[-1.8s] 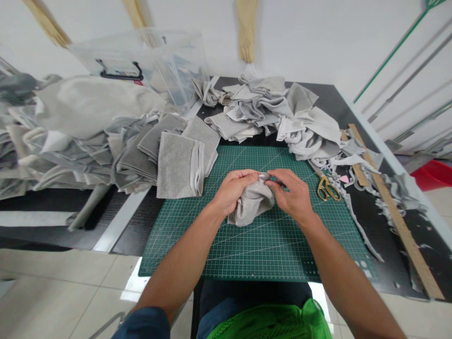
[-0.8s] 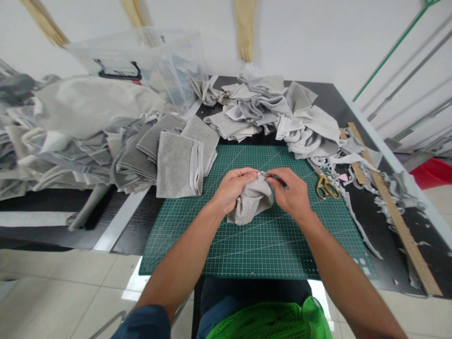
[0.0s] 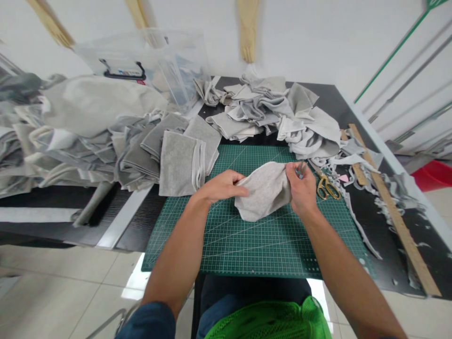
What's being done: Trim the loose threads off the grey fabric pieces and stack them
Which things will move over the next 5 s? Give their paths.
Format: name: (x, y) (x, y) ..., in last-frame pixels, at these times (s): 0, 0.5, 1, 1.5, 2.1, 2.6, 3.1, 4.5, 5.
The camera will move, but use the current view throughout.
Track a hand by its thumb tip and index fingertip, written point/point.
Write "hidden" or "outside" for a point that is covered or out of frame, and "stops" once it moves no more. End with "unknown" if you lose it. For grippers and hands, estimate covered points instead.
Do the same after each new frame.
grey fabric piece: (263, 190) (265, 190) (257, 188) (249, 188) (258, 177) (254, 179) (211, 175) (183, 175) (183, 175)
small dark thread snips: (299, 172) (306, 169) (296, 175) (283, 181) (293, 173) (292, 170) (238, 159) (259, 158) (275, 163)
bundle of light grey fabric pieces: (229, 125) (229, 125) (229, 125) (229, 125) (229, 125) (229, 125) (229, 125) (229, 120) (244, 140)
left hand: (249, 195)/(248, 193) (237, 159)/(236, 165) (252, 179)/(246, 154) (232, 172)/(238, 167) (234, 174)/(240, 157) (234, 164)/(233, 167) (174, 178)/(181, 161) (234, 139)/(232, 129) (259, 169)/(259, 154)
right hand: (290, 164)/(289, 172) (295, 162)/(292, 169) (288, 165)/(282, 170) (274, 185)/(276, 172) (283, 175)/(283, 165) (283, 165)/(283, 174) (229, 155)/(231, 159) (254, 159)/(253, 157) (269, 161)/(269, 163)

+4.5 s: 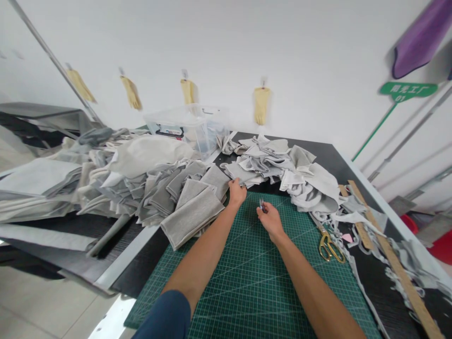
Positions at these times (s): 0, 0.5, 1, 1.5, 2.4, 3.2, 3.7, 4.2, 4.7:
small dark thread snips: (263, 207) (277, 214) (285, 222) (280, 232) (302, 228) (296, 239) (303, 231) (315, 228) (270, 241)
bundle of light grey fabric pieces: (240, 172) (250, 192) (264, 218) (260, 225) (272, 227) (271, 230) (271, 231) (270, 222) (273, 221)
left hand: (243, 187)/(242, 179) (262, 219)/(263, 204) (254, 222)/(259, 224) (248, 220)/(246, 215) (250, 225)/(249, 210) (247, 222)/(252, 207) unknown
right hand: (258, 208)/(258, 206) (271, 212)/(272, 213) (277, 225)/(280, 218) (275, 233)/(274, 226) (294, 220)/(293, 225) (297, 220)/(290, 220) (298, 222)/(297, 234) (306, 225)/(310, 215) (262, 244)/(261, 233)

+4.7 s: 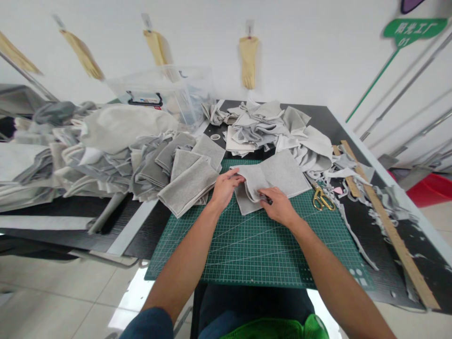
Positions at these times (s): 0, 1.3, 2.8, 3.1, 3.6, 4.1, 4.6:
small dark thread snips: (267, 199) (276, 194) (278, 199) (277, 196) stops
left hand: (238, 184)/(240, 169) (259, 190)/(256, 184) (260, 191)/(264, 191) (262, 190)/(263, 190) (261, 189)/(255, 182) (262, 190)/(259, 187) (262, 191)/(258, 187)
right hand: (260, 202)/(257, 194) (268, 194)/(266, 189) (267, 195)/(262, 194) (268, 197)/(266, 189) (267, 194)/(262, 188) stops

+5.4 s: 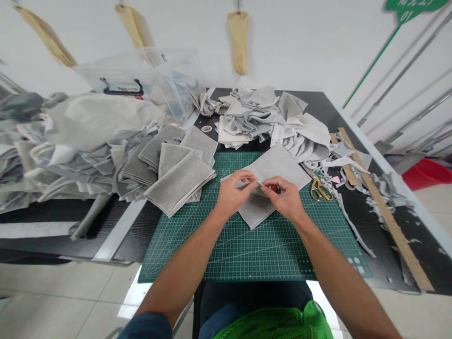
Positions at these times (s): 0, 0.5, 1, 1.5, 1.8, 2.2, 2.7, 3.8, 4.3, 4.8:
left hand: (255, 184)/(253, 178) (259, 187)/(259, 182) (254, 188)/(258, 181) (254, 184)/(259, 179) (257, 185)/(261, 180) (258, 187)/(261, 181) (257, 188)/(260, 180) (256, 190)/(257, 182) (255, 189)/(257, 182) (252, 189)/(253, 167)
right hand: (262, 188)/(262, 186) (265, 189)/(261, 184) (267, 189)/(261, 178) (264, 191)/(261, 183) (264, 190)/(258, 184) (264, 190)/(258, 185) (265, 190)/(259, 184) (262, 189)/(257, 186) (262, 189)/(257, 185) (271, 185)/(270, 177)

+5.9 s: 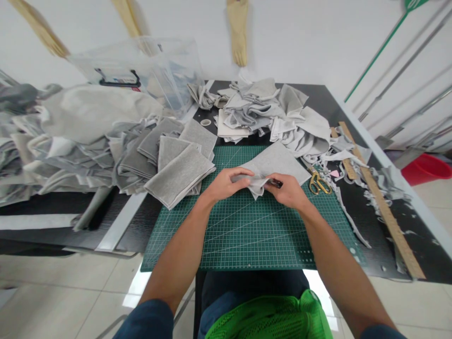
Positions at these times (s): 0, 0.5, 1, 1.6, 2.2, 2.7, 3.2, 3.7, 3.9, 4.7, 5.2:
small dark thread snips: (274, 183) (278, 180) (273, 184) (278, 177) (281, 177) (273, 182) (274, 181) (277, 177) (274, 176) (271, 182) (271, 183)
bundle of light grey fabric pieces: (266, 171) (265, 179) (265, 181) (266, 180) (266, 172) stops
left hand: (248, 185)/(255, 178) (253, 179)/(253, 168) (256, 179)/(257, 181) (244, 202)/(256, 197) (253, 191)/(255, 194) unknown
right hand: (265, 187)/(265, 187) (265, 179)/(265, 180) (261, 186)/(261, 184) (268, 182)/(271, 175) (270, 177)/(270, 170) (263, 183)/(259, 179) (261, 180)/(262, 183) (269, 178)/(270, 169) (268, 178)/(265, 170) (262, 184)/(259, 177) (262, 183)/(258, 178)

